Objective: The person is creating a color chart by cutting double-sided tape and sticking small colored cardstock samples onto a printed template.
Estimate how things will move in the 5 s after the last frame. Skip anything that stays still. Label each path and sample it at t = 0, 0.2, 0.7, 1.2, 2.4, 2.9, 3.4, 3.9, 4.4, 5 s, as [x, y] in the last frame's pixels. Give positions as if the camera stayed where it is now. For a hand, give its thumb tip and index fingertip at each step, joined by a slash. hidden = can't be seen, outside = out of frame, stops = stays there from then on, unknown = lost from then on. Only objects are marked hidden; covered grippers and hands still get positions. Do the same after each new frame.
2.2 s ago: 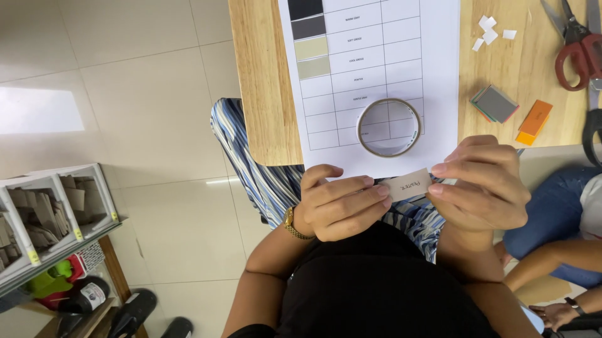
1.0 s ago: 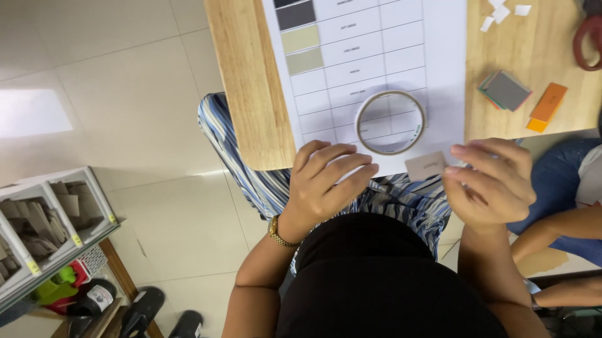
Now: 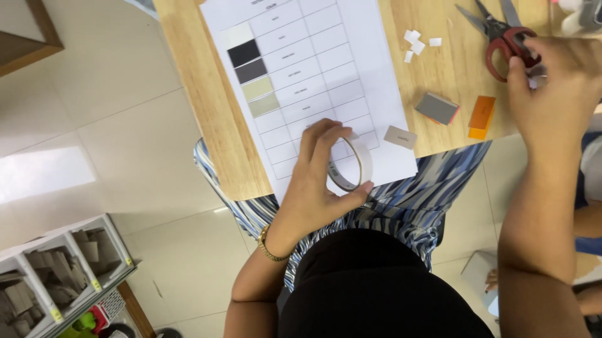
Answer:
roll of double-sided tape: [348, 163] [339, 172] [343, 179] [350, 202] [358, 206] [350, 194] [285, 155] stops
red-handled scissors: [500, 39] [498, 32] [476, 123] [433, 187] [428, 185] [445, 136] [479, 100] [514, 63] stops
small white tape piece: hidden hidden hidden hidden hidden hidden hidden [404, 172] [423, 168] [411, 143]
left hand: [370, 185]/[351, 133] [361, 197]/[343, 144] [361, 206]/[353, 155] [363, 232]/[362, 178] [369, 235]/[374, 184] [363, 229]/[358, 161] [300, 165]/[289, 119] [355, 211]/[396, 167] [401, 206]/[383, 147] [397, 189]/[397, 152]
right hand: [518, 60]/[527, 44] [504, 55]/[517, 36] [467, 139]/[475, 115] [443, 206]/[463, 188] [432, 215]/[448, 196] [450, 165]/[455, 127] unknown

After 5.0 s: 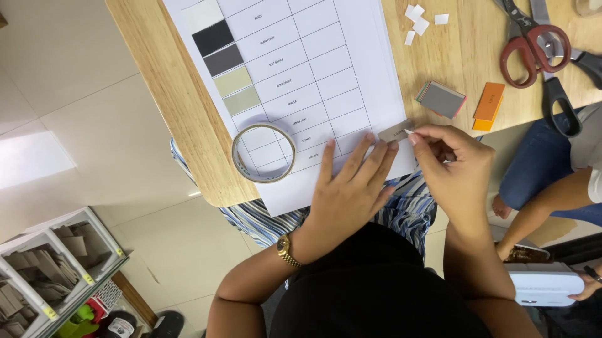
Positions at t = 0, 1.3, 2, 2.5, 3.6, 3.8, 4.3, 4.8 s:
taupe cardstock sample: [396, 132] [399, 134] [406, 147] [426, 187] [408, 180] [405, 185] [407, 187] [410, 187]
small white tape piece: [409, 132] [395, 138] [403, 148] [428, 183] hidden hidden hidden hidden
left hand: [393, 183]/[394, 145] [387, 184]/[402, 158] [394, 191]/[408, 167] [412, 208]/[421, 171] [408, 197]/[408, 190] [409, 198]/[403, 194] [404, 199]/[398, 198] [409, 198]/[405, 196]
right hand: [415, 134]/[416, 133] [398, 136]/[417, 145] [411, 149]/[433, 160] [431, 180]/[438, 181] [420, 180]/[416, 179] [421, 182]/[412, 180] [408, 194]/[415, 180] [417, 182]/[414, 179]

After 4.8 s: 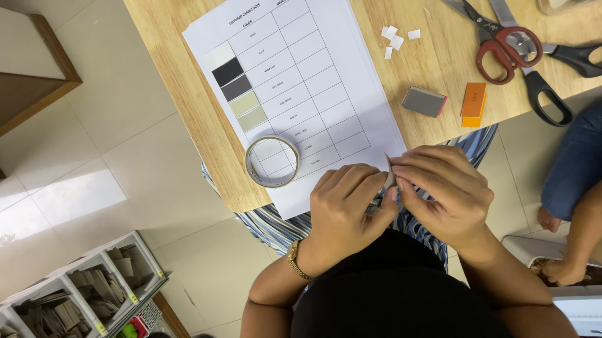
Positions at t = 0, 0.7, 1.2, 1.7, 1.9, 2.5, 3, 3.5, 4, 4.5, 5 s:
taupe cardstock sample: [389, 174] [340, 168] [318, 202] [278, 134] [265, 140] [278, 136] stops
roll of double-sided tape: [272, 161] [272, 161] [272, 161] [252, 167] [226, 167] stops
left hand: [391, 184]/[387, 183] [321, 182]/[323, 174] [293, 210]/[292, 208] [269, 186]/[216, 153] [244, 179]/[196, 155] [257, 159]/[251, 148] stops
right hand: [397, 169]/[395, 167] [447, 28]/[447, 54] [332, 206]/[321, 195] [283, 138]/[275, 133] [273, 143]/[264, 138] [281, 140]/[280, 135] [281, 136]/[280, 135] [281, 136]/[279, 135] [279, 136]/[278, 135] [290, 138]/[284, 137] [296, 143]/[261, 134]

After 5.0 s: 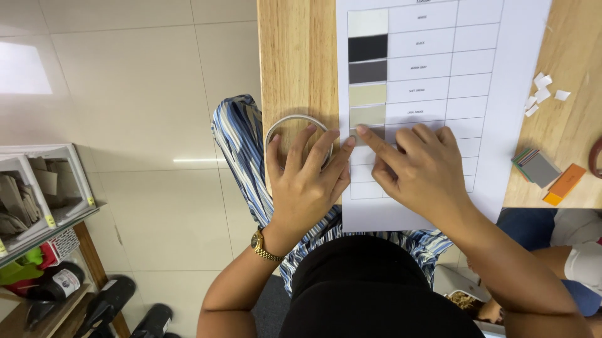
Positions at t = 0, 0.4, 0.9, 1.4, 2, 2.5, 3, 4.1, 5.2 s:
roll of double-sided tape: [298, 146] [298, 146] [298, 146] [298, 146] [298, 146] [305, 146] [412, 211] [445, 215] [458, 257]
red-handled scissors: [596, 155] [596, 155] [596, 155] [596, 155] [596, 155] [596, 155] [596, 155] [596, 155] outside
left hand: [347, 154]/[350, 141] [342, 161]/[353, 148] [396, 96]/[376, 37] [404, 136]/[384, 79] [397, 203]/[384, 151] [328, 170]/[323, 110] [425, 238]/[431, 181] [456, 226]/[490, 232] [457, 287]/[477, 220]
right hand: [382, 151]/[356, 127] [388, 159]/[365, 140] [402, 171]/[413, 131] [400, 160]/[413, 115] [403, 159]/[415, 115] [466, 209]/[458, 199] [524, 227]/[506, 217] [472, 237]/[476, 238] outside

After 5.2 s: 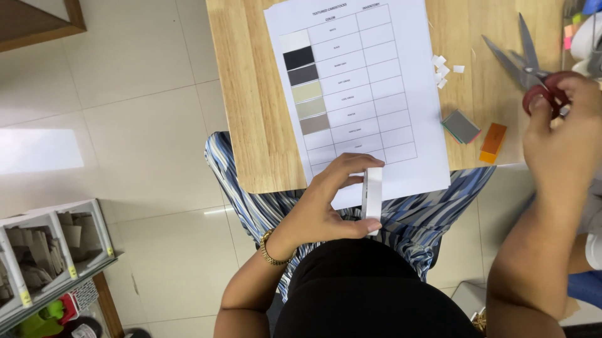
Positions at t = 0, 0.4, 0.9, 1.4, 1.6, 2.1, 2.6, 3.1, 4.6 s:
roll of double-sided tape: [373, 199] [370, 215] [364, 221] [367, 224] [369, 223] [292, 166] [303, 145] [290, 145] [282, 144]
red-handled scissors: [538, 81] [451, 210] [449, 207] [438, 206] [437, 202] [552, 111] [541, 102] stops
dark gray cardstock sample: [461, 126] [461, 126] [461, 126] [461, 126] [461, 126] [461, 126] [461, 126] [460, 126] [487, 146]
small white tape piece: hidden hidden hidden hidden hidden hidden hidden [286, 122] [278, 131]
left hand: [380, 226]/[380, 167] [385, 250]/[384, 183] [377, 255]/[379, 190] [382, 256]/[386, 191] [381, 256]/[387, 191] [316, 180]/[280, 128] [330, 155]/[315, 116] [311, 156]/[285, 120] [300, 156]/[278, 128]
right hand: [546, 103]/[554, 85] [463, 251]/[485, 216] [459, 246]/[490, 209] [439, 232]/[471, 212] [441, 232]/[469, 216] [560, 126]/[571, 111] [465, 145]/[488, 128] [459, 134]/[460, 140] [499, 135]/[484, 143]

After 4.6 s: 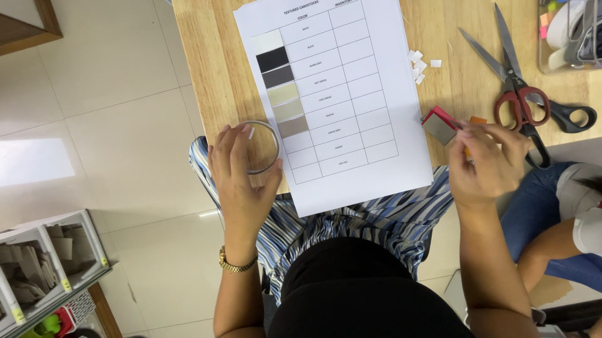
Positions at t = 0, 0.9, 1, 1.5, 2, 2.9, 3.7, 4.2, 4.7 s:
dark gray cardstock sample: [465, 137] [388, 198] [386, 200] [372, 182] [384, 171] [386, 171] [383, 182] [380, 171] [378, 173]
small white tape piece: [251, 133] [378, 159] [385, 164] [413, 177] [387, 177] [386, 175] [380, 185] [379, 175] hidden
left hand: [276, 158]/[250, 131] [382, 198]/[380, 156] [380, 198]/[383, 165] [368, 184]/[357, 141] [381, 182]/[379, 165] [379, 182]/[380, 164] [370, 182]/[374, 166] [374, 187]/[362, 149] [370, 190]/[368, 158]
right hand: [476, 126]/[461, 134] [410, 177]/[415, 160] [399, 179]/[403, 160] [409, 176]/[415, 173] [383, 177]/[390, 176] [380, 171]/[391, 174] [382, 182]/[380, 184] [381, 172]/[384, 171] [377, 170]/[377, 172]

